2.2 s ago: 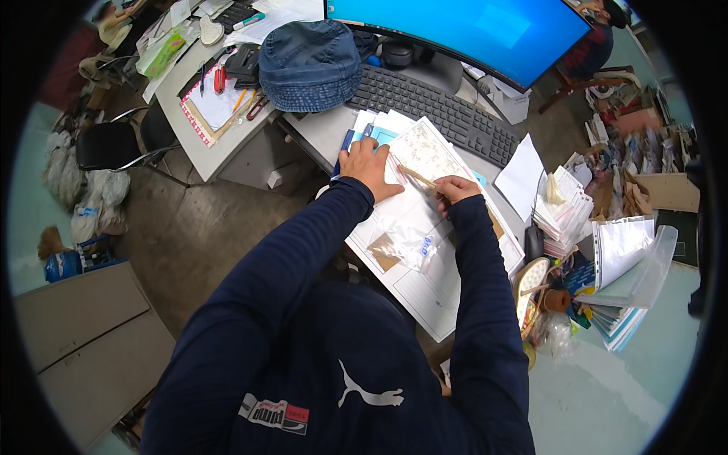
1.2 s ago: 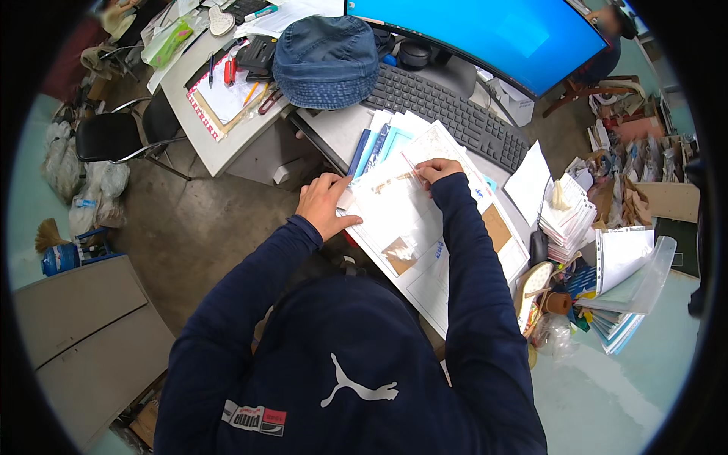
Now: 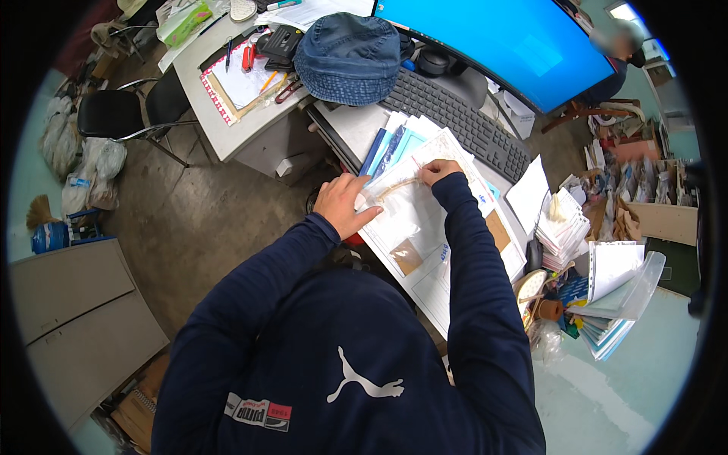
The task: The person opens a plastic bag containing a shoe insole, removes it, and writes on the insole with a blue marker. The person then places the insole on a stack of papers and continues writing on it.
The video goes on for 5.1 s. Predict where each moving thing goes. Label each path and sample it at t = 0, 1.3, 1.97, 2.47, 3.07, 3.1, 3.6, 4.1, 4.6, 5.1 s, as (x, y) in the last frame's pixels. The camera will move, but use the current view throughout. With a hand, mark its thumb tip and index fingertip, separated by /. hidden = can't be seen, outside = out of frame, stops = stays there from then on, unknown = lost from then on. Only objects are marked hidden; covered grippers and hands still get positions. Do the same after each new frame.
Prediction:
beige strap sample: (396, 188) (390, 176) (384, 177) hidden hidden hidden hidden (392, 187) stops
small clear zip bag with blue writing: (424, 246) (424, 246) (424, 246) (424, 246) (424, 246) (424, 246) (424, 246) (424, 246) (425, 238) (470, 260)
left hand: (375, 210)/(367, 178) (371, 175)/(372, 184) (380, 191)/(374, 189) (401, 212)/(409, 185) (403, 213)/(401, 184) (404, 213)/(401, 184) (407, 211)/(400, 178) (390, 215)/(396, 195) outside (434, 287)/(493, 245)
right hand: (420, 173)/(422, 174) (414, 172)/(417, 179) (407, 173)/(417, 183) (417, 180)/(426, 184) (409, 173)/(429, 179) (409, 173)/(429, 178) (419, 189)/(440, 194) (479, 260)/(479, 270) (429, 254)/(438, 258) (458, 272)/(459, 277)

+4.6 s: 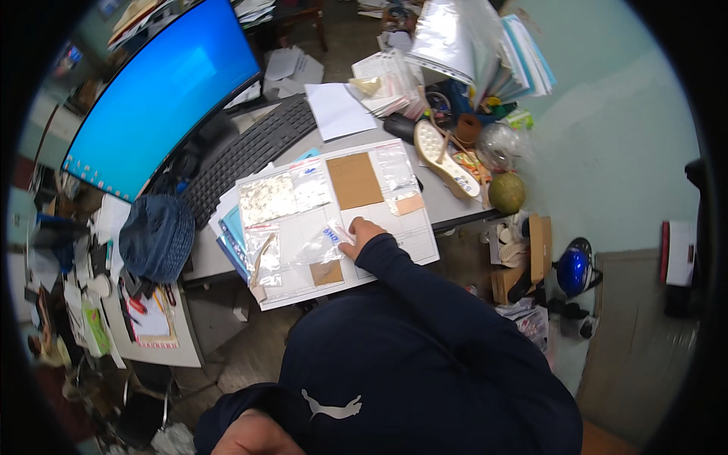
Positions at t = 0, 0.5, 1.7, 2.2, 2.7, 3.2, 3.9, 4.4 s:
small clear zip bag with blue writing: (322, 245) (333, 229) (318, 232) (331, 254) (333, 261) (329, 257) (341, 259) (347, 242)
thin tan strap sample: (444, 148) (444, 148) (428, 127) (333, 259) (325, 259) (313, 261) (327, 257) (337, 260)
left hand: outside (340, 277)/(310, 212) (344, 250)/(306, 207) (357, 267)/(325, 221) (367, 270)/(327, 230) (359, 262)/(320, 226) (367, 264)/(333, 221) (329, 268)/(331, 263)
right hand: (344, 244)/(354, 234) (347, 240)/(356, 239) (437, 144)/(440, 148) (366, 241)/(367, 234) (359, 224)/(357, 211) (355, 238)/(352, 232) (354, 233)/(348, 233) (377, 201)/(370, 203)

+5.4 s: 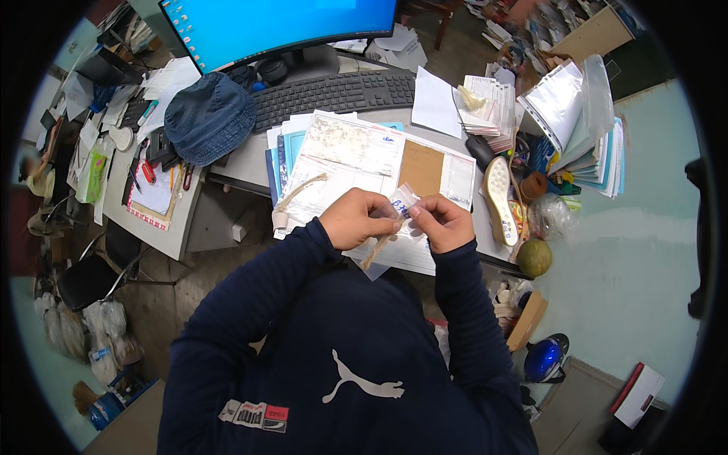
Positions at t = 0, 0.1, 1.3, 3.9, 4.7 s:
small clear zip bag with blue writing: (386, 233) (387, 236) (379, 226) (546, 216) hidden
thin tan strap sample: (379, 245) (381, 247) (379, 231) (550, 219) hidden
left hand: (397, 227)/(394, 225) (401, 227)/(399, 223) (395, 206)/(396, 208) (54, 340)/(70, 307) (272, 238)/(275, 227)
right hand: (413, 210)/(411, 205) (415, 211)/(412, 209) (402, 217)/(404, 217) (559, 203)/(564, 207) (505, 225)/(513, 235)

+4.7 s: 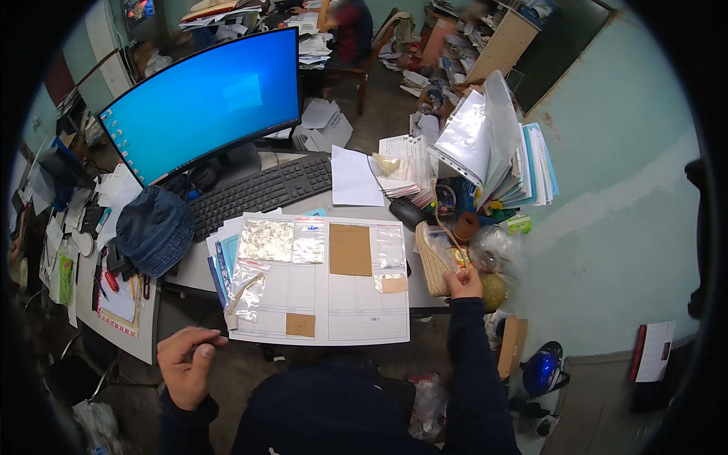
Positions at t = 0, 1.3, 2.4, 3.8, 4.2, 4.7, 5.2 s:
white wedge shoe sole: (433, 259) (199, 340) (287, 370) (289, 379) (291, 378) stops
blue clipboard with white sheet: hidden hidden (329, 288) (304, 311) (289, 323) (274, 343) (241, 341)
left hand: (213, 344)/(216, 333) (208, 361)/(206, 350) (294, 384)/(290, 377) (285, 397)/(287, 388) (291, 399)/(290, 388) (301, 396)/(301, 385) (299, 395)/(299, 386)
right hand: (447, 273)/(458, 279) (310, 376)/(314, 368) (382, 296)/(369, 305) (355, 302)/(348, 308) (341, 307)/(337, 309) (335, 318)/(331, 305) (308, 303)/(308, 303)

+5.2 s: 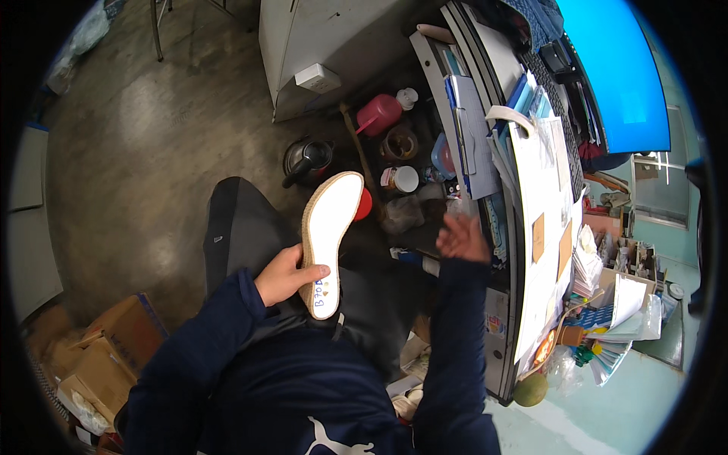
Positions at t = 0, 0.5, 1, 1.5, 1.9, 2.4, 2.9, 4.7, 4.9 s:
white wedge shoe sole: (325, 242) (450, 152) (442, 171) (421, 169) (335, 215) (106, 207) (518, 165) (418, 320) (570, 318)
clipboard with thick paper stack and blue form: (494, 222) (486, 216) (477, 205) (459, 234) (420, 233) (323, 226) (556, 275) (547, 245) (547, 245)
left hand: (327, 269)/(327, 256) (449, 176)/(458, 169) (443, 190)/(452, 185) (416, 182)/(431, 187) (324, 247)/(347, 227) (85, 254)/(130, 196) (531, 175)/(527, 177) (207, 318)/(205, 313) (209, 311)/(202, 312)
right hand: (477, 220)/(460, 217) (494, 250)/(490, 251) (489, 242)/(478, 241) (468, 283)/(460, 268) (374, 299)/(367, 284) (400, 318)/(399, 296) (555, 365)/(559, 352) (403, 384)/(436, 319) (535, 353)/(558, 319)

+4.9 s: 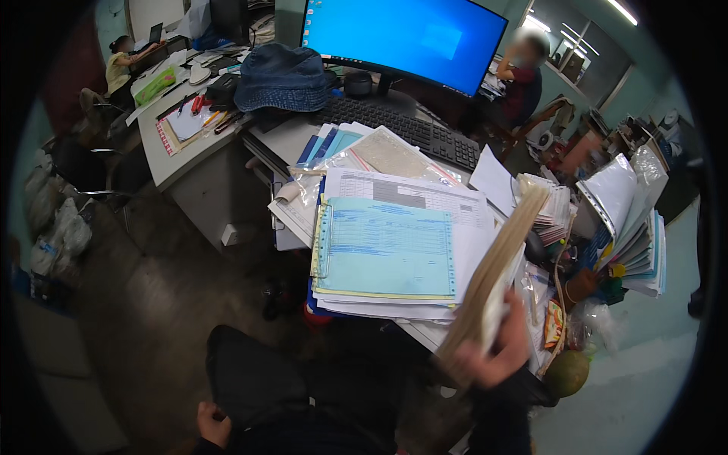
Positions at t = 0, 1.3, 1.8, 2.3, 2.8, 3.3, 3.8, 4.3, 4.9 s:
white wedge shoe sole: (493, 287) (496, 263) (498, 255) (521, 295) (508, 334) (505, 365) (551, 413) (527, 407) (464, 293)
blue marker: hidden (248, 395) (447, 397) (556, 378) (551, 337) (544, 299) stops
left hand: (221, 415)/(216, 415) (215, 387)/(216, 371) (494, 330)/(498, 263) (483, 355)/(487, 291) (443, 381)/(458, 321) (449, 396)/(471, 358) outside (482, 445)/(507, 446) (433, 341)/(426, 268)
right hand: (456, 352)/(489, 296) (317, 393)/(318, 368) (432, 406)/(435, 389) (548, 365)/(547, 363) (540, 296)/(537, 300) (530, 302)/(525, 306) (527, 301)/(524, 303) stops

